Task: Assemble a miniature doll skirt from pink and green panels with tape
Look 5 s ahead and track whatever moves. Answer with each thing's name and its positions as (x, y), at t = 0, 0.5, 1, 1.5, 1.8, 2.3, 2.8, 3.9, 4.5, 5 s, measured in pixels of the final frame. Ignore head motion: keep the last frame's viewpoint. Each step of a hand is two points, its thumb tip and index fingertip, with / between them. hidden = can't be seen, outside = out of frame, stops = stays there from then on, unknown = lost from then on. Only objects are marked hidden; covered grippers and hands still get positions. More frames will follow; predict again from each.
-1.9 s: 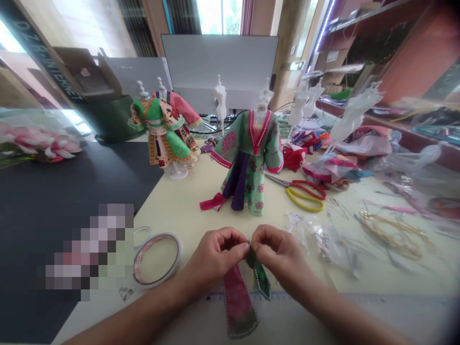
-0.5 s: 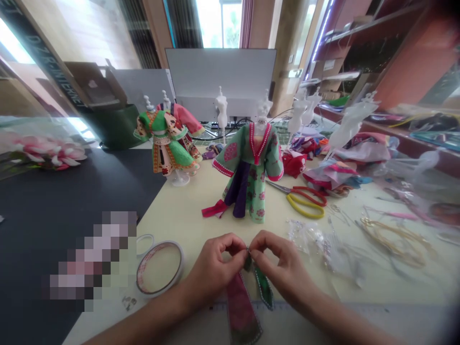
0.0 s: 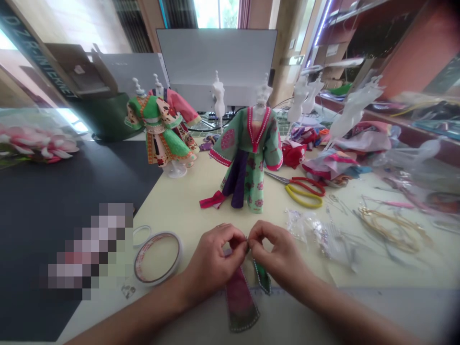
left hand: (244, 243)/(244, 249) (251, 240)/(248, 246) (251, 237)/(247, 244) (248, 234)/(247, 242) (250, 242)/(246, 247) (245, 242)/(244, 248) (246, 240)/(244, 247) (239, 232)/(238, 225) (239, 236)/(243, 239) (238, 239)/(241, 248)
right hand: (254, 245)/(254, 249) (252, 242)/(255, 246) (253, 236)/(256, 244) (251, 234)/(256, 242) (251, 242)/(255, 248) (251, 240)/(254, 248) (250, 239)/(252, 247) (249, 233)/(251, 241) (249, 237)/(250, 245) (248, 242)/(248, 250)

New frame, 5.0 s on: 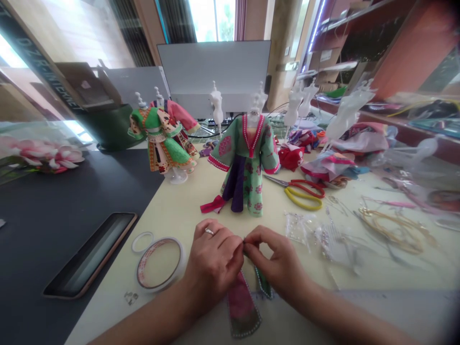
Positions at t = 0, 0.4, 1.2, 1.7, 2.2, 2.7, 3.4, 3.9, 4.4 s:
green pointed fabric panel with beaded edge: (245, 249) (249, 255) (249, 249) (255, 237) (255, 244) (248, 261) (212, 321) (220, 290) (219, 295)
left hand: (237, 243)/(240, 251) (237, 241)/(239, 250) (234, 233)/(234, 243) (223, 244)/(222, 255) outside (234, 328)/(243, 313) (212, 301)/(210, 309) (216, 285)/(220, 291) (213, 279)/(216, 284)
right hand: (247, 245)/(247, 253) (246, 245)/(248, 251) (247, 238)/(252, 246) (255, 229)/(257, 237) (254, 235)/(256, 241) (248, 251)/(250, 256) (245, 255)/(242, 255) (245, 254)/(243, 257) (244, 263)/(242, 269)

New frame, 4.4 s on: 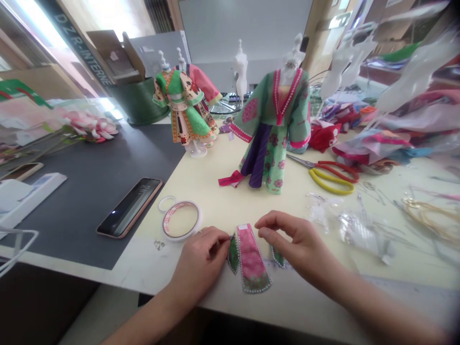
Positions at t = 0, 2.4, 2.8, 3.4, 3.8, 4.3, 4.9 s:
pink tapered fabric panel with beaded edge: (251, 258) (256, 262) (251, 266) (271, 296) (253, 313) (249, 308) (256, 279)
left hand: (228, 241)/(231, 246) (250, 290)/(265, 298) (245, 286)/(256, 289) (234, 283)/(240, 269) (248, 279)/(248, 287) (246, 273)/(244, 287) (252, 254)/(250, 261)

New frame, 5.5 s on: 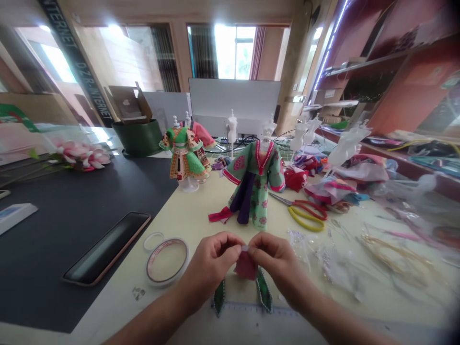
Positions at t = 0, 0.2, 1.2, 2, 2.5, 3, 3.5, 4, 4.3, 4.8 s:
pink tapered fabric panel with beaded edge: (246, 265) (248, 263) (245, 261) (245, 269) (245, 270) (245, 269) (245, 266) (242, 259) (236, 253) (231, 252)
left hand: (242, 247)/(246, 253) (245, 249)/(247, 251) (243, 244)/(241, 252) (247, 249)/(246, 260) (248, 251)/(247, 262) (249, 248)/(246, 257) (247, 247)/(244, 257) (241, 242)/(238, 250) (235, 234)/(233, 242) (230, 234)/(230, 237)
right hand: (247, 249)/(250, 259) (250, 246)/(253, 255) (258, 244)/(257, 246) (252, 253)/(251, 262) (254, 254)/(254, 263) (250, 252)/(252, 259) (252, 249)/(254, 256) (257, 245)/(259, 253) (263, 238)/(265, 245) outside

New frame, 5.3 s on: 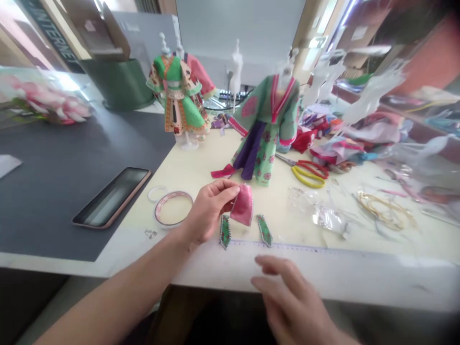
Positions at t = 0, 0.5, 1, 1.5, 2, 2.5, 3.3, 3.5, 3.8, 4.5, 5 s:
pink tapered fabric panel with beaded edge: (242, 205) (247, 225) (245, 236) (248, 236) (249, 239) stops
left hand: (242, 188)/(242, 191) (237, 196)/(238, 199) (233, 210)/(239, 209) (246, 240)/(251, 228) (247, 243)/(249, 232) (248, 242)/(251, 227) (221, 238)/(229, 225) (224, 242)/(229, 229) (226, 242)/(229, 231) (230, 241)/(232, 229) (232, 245)/(235, 231)
right hand: (272, 296)/(253, 286) (254, 245)/(245, 239) (252, 249)/(245, 241) (256, 256)/(244, 243) (259, 265)/(247, 247) (256, 232)/(252, 231) (274, 231)/(264, 223) (275, 238)/(266, 229) (271, 238)/(263, 229) (272, 236)/(263, 232) (269, 241)/(260, 234)

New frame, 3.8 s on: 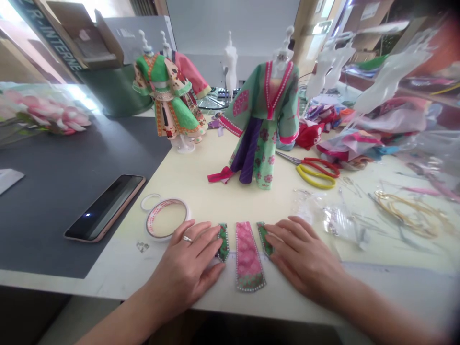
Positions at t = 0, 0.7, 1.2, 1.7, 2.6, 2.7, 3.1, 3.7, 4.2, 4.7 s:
left hand: (222, 258)/(225, 243) (226, 256)/(229, 242) (228, 261)/(232, 243) stops
right hand: (273, 252)/(264, 240) (273, 250)/(264, 245) (271, 255)/(261, 246) (268, 255)/(254, 242) stops

